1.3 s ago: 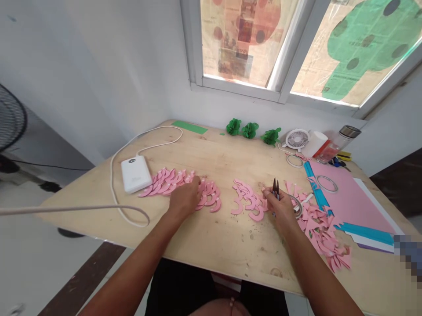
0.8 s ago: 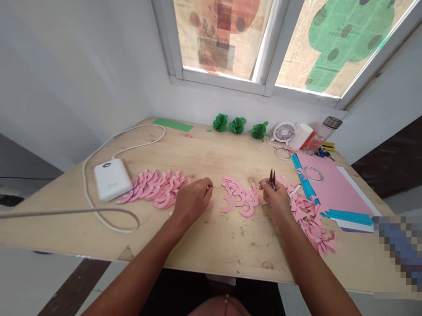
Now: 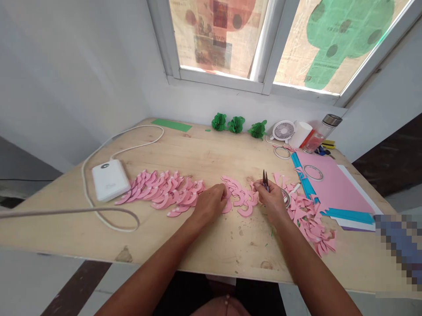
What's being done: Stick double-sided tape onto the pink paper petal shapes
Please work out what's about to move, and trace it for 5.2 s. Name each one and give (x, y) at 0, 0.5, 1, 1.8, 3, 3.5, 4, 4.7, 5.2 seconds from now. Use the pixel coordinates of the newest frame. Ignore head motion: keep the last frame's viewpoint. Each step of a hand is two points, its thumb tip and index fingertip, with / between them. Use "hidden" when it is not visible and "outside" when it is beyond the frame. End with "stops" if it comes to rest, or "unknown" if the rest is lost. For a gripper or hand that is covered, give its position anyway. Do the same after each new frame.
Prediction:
small black thread snips: (266, 182) (260, 185) (259, 189) (251, 191) (246, 195) (244, 196) stops
curved pink paper petal: (228, 205) (241, 188) (243, 184) (235, 182) stops
left hand: (222, 200)/(225, 200) (240, 193)/(241, 193) (244, 184)/(244, 181) (237, 180)/(237, 173) (240, 186)/(239, 193) (240, 187)/(240, 192) (238, 189)/(239, 192) (236, 190)/(237, 194) (235, 189)/(235, 193)
right hand: (256, 184)/(255, 187) (250, 186)/(249, 190) (250, 188)/(250, 192) (249, 194)/(246, 189) (249, 197)/(247, 194) (248, 197)/(246, 194) stops

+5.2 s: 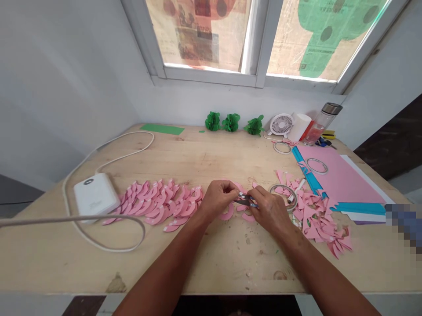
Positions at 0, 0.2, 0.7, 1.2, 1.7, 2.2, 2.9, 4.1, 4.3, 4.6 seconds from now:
small black thread snips: (247, 201) (246, 200) (246, 202) (256, 196) (255, 198) (259, 195) (263, 186) stops
curved pink paper petal: (238, 190) (237, 189) (236, 188) (238, 190) (239, 192) (242, 195) (246, 199) (250, 199) stops
left hand: (238, 194)/(238, 198) (238, 193)/(237, 198) (237, 191)/(235, 195) (242, 190)/(241, 196) (243, 193)/(243, 198) (245, 194)/(243, 200) (248, 194)/(248, 199) (252, 203)/(252, 209) stops
right hand: (251, 203)/(250, 200) (250, 203)/(249, 201) (252, 203)/(249, 200) (252, 198)/(248, 194) (248, 199)/(247, 197) (249, 196)/(249, 198) (253, 190)/(253, 192) (255, 190)/(249, 192) stops

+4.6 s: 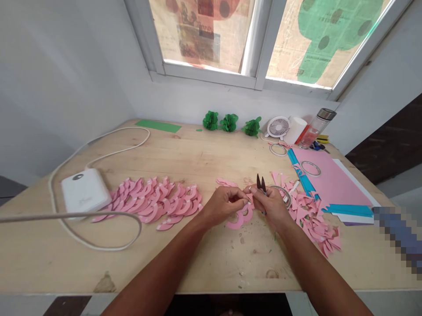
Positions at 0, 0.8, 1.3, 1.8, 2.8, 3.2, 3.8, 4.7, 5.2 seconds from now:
small black thread snips: (261, 185) (265, 184) (261, 190) (258, 194) (257, 196) (258, 195) (258, 192) (260, 193) (261, 188)
left hand: (246, 202)/(247, 209) (247, 204)/(247, 208) (246, 207)/(246, 210) (247, 205)/(246, 208) (249, 206)/(246, 208) (248, 205)/(245, 209) (248, 209)/(247, 213) (244, 203)/(243, 207) (239, 190)/(239, 195)
right hand: (252, 188)/(245, 193) (253, 186)/(251, 188) (250, 191)/(250, 192) (248, 193)/(248, 195) (247, 197)/(246, 197) (247, 195)/(248, 197) (247, 196)/(248, 201) (247, 195)/(252, 199) (249, 192)/(252, 196)

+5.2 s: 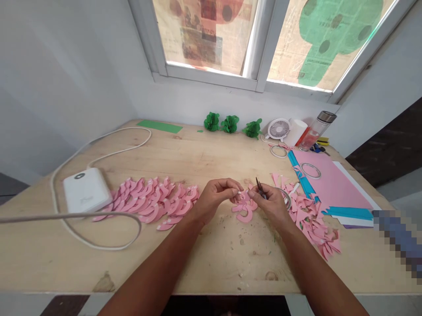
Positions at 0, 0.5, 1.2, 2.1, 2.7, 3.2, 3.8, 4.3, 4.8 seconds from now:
curved pink paper petal: (243, 195) (244, 194) (246, 195) (244, 198) (242, 200) (239, 204) stops
left hand: (239, 191)/(239, 197) (241, 190)/(244, 193) (247, 198)/(253, 194) (244, 196)/(251, 195) (243, 194)/(248, 197) (242, 195)/(249, 194) stops

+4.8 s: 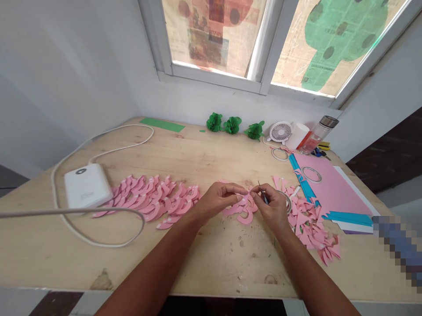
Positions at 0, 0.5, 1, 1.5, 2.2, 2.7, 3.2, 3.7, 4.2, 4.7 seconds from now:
small black thread snips: (263, 194) (260, 195) (260, 196) (268, 187) (267, 187) (267, 186) (273, 185) (264, 194) (257, 200) (255, 202)
curved pink paper petal: (239, 205) (237, 206) (238, 206) (244, 199) (249, 198) (250, 198) (248, 190) (246, 184) (247, 187) (249, 188)
left hand: (244, 199)/(250, 197) (241, 198)/(248, 196) (242, 199)/(249, 196) (243, 198)/(251, 195) (247, 202)/(253, 199) (247, 202)/(253, 199) (243, 195)/(248, 193) (244, 192)/(246, 184) (243, 194)/(248, 183) (246, 196)/(249, 186)
right hand: (253, 193)/(253, 196) (250, 195)/(249, 196) (251, 195)/(249, 195) (259, 189)/(255, 189) (256, 191)/(257, 194) (256, 191)/(256, 193) (261, 186)/(260, 189) (252, 195)/(250, 195) (249, 199)/(246, 197) (249, 201)/(246, 199)

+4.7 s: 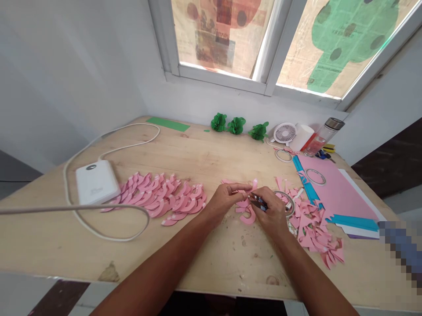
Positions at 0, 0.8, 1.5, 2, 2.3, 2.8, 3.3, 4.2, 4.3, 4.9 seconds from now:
small black thread snips: (258, 202) (257, 205) (267, 193) (266, 190) (267, 190) (264, 193) stops
left hand: (249, 196)/(253, 187) (248, 194)/(253, 188) (246, 194)/(251, 184) (250, 198)/(254, 184) (250, 197)/(253, 180) (250, 195)/(249, 197) (250, 195)/(248, 200) stops

